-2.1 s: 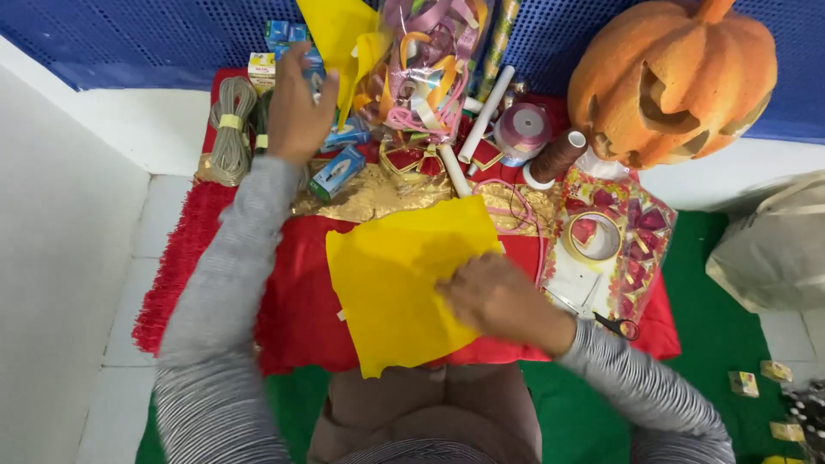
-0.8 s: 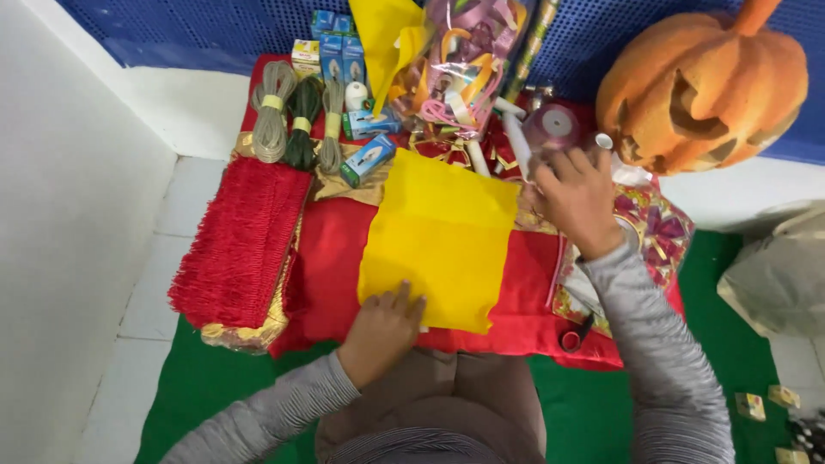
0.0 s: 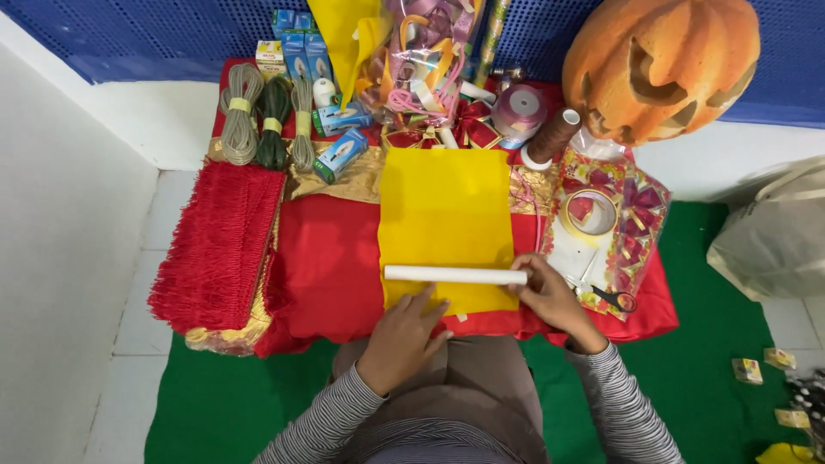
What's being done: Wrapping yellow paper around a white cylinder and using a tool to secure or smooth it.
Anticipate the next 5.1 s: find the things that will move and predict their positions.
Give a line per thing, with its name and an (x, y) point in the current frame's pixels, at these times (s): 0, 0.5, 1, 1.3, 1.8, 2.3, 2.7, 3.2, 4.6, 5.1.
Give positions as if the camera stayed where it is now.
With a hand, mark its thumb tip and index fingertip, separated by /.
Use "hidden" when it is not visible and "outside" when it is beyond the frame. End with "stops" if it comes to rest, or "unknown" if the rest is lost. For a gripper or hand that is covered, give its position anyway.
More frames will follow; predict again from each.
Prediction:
left hand: (449, 332)/(445, 302) (400, 312)/(391, 275) (392, 304)/(378, 262) (389, 307)/(383, 265) (391, 310)/(389, 277) (391, 309)/(391, 279) (407, 319)/(391, 281) (405, 320)/(390, 280) (434, 321)/(428, 276) (462, 314)/(455, 279)
right hand: (509, 287)/(510, 273) (507, 293)/(501, 276) (515, 288)/(506, 273) (516, 298)/(504, 274) (539, 296)/(507, 274) (542, 308)/(506, 273) (532, 310)/(506, 271) (509, 315)/(504, 266) (461, 308)/(461, 290) (465, 305)/(472, 296)

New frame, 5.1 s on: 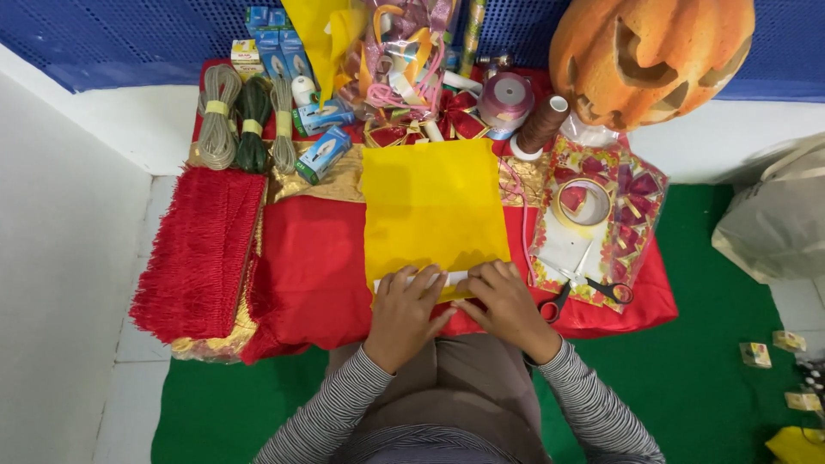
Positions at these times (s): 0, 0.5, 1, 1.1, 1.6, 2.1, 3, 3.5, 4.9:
left hand: (454, 311)/(445, 276) (450, 308)/(441, 273) (448, 311)/(435, 272) (450, 311)/(436, 272) (449, 308)/(436, 276) (444, 299)/(439, 284) (431, 295)/(440, 294) (433, 293)/(442, 293) (427, 299)/(442, 286)

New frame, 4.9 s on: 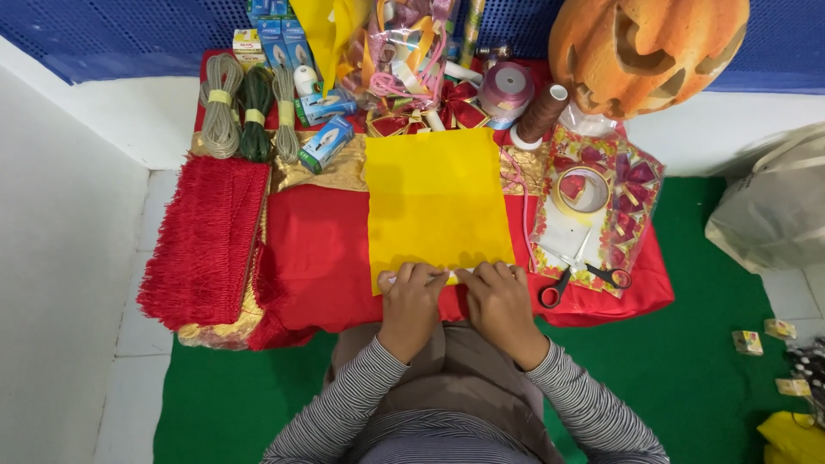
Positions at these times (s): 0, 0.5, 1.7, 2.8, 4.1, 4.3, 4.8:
yellow paper sheet: (437, 211) (437, 212) (438, 208) (438, 208) (449, 225) stops
left hand: (432, 287)/(447, 273) (430, 290)/(445, 275) (439, 271)/(441, 269) (326, 263)/(324, 251) (425, 287)/(427, 277) (424, 286)/(425, 275) (416, 287)/(414, 276)
right hand: (470, 285)/(459, 276) (456, 286)/(456, 271) (492, 281)/(486, 280) (463, 275)/(459, 265) (465, 296)/(465, 286) (463, 290)/(464, 284) (463, 288)/(461, 283)

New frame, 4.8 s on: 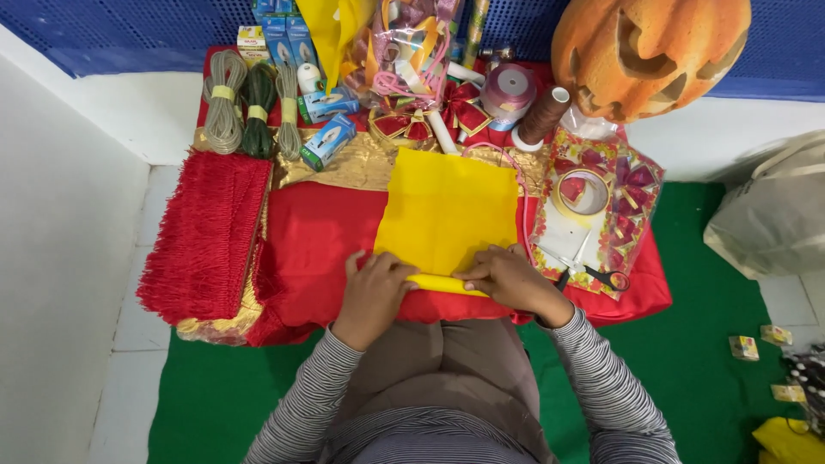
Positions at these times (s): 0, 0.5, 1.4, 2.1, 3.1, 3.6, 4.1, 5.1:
left hand: (415, 285)/(413, 274) (366, 275)/(361, 263) (436, 279)/(440, 277) (426, 275)/(430, 269) (397, 253)/(397, 244) (359, 275)/(362, 254) (428, 300)/(430, 278) (459, 315)/(439, 259)
right hand: (461, 287)/(460, 281) (463, 286)/(459, 282) (465, 290)/(463, 278) (525, 275)/(544, 285) (457, 287)/(460, 276) (458, 282)/(456, 269) (456, 277)/(456, 267) (462, 260)/(461, 261)

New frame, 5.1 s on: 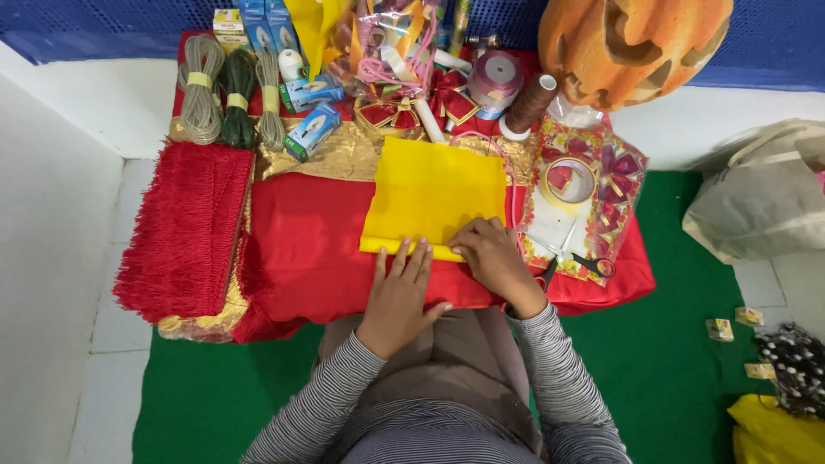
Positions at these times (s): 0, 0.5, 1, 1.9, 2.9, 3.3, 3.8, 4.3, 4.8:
yellow paper sheet: (437, 201) (439, 202) (439, 198) (438, 190) (455, 219) (459, 223) stops
left hand: (452, 306)/(431, 250) (455, 300)/(433, 241) (456, 303)/(431, 231) (465, 275)/(430, 202) (481, 309)/(446, 229) (486, 302)/(455, 223) (487, 289)/(458, 213) (487, 258)/(464, 199) (487, 245)/(468, 190)
right hand: (454, 251)/(453, 252) (537, 213)/(524, 207) (485, 231)/(479, 228) (459, 242)/(457, 229) (477, 262)/(469, 253) (479, 263)/(478, 258) (483, 254)/(477, 233) (553, 220)/(545, 208) (508, 238)/(501, 230)

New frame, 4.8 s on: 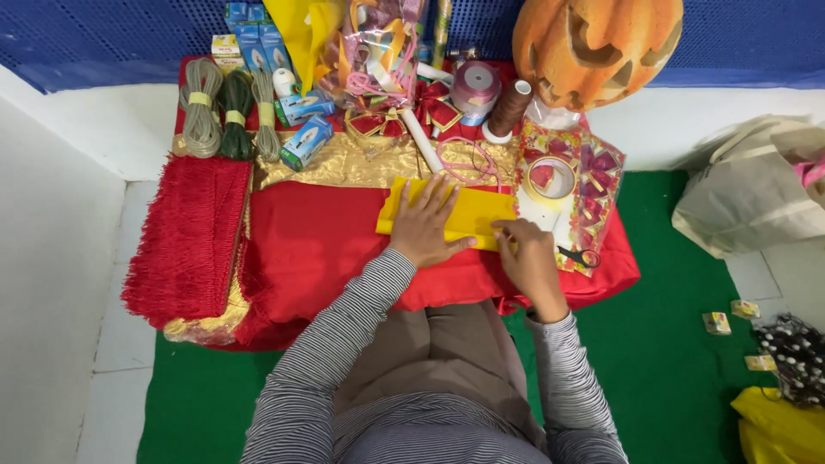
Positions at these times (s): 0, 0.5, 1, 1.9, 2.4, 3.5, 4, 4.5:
yellow paper sheet: (452, 217) (455, 210) (453, 210) (453, 207) stops
left hand: (477, 240)/(457, 190) (475, 227)/(458, 182) (470, 202)/(452, 159) (461, 171)/(440, 128) (467, 163)/(448, 121) (446, 184)/(447, 171) (453, 184)/(446, 180) (451, 196)/(445, 192)
right hand: (497, 233)/(491, 225) (473, 245)/(474, 235) (474, 238)/(471, 228) (476, 221)/(474, 219) (469, 216)/(470, 206) (465, 216)/(459, 203) (467, 214)/(462, 203) (471, 211)/(465, 203)

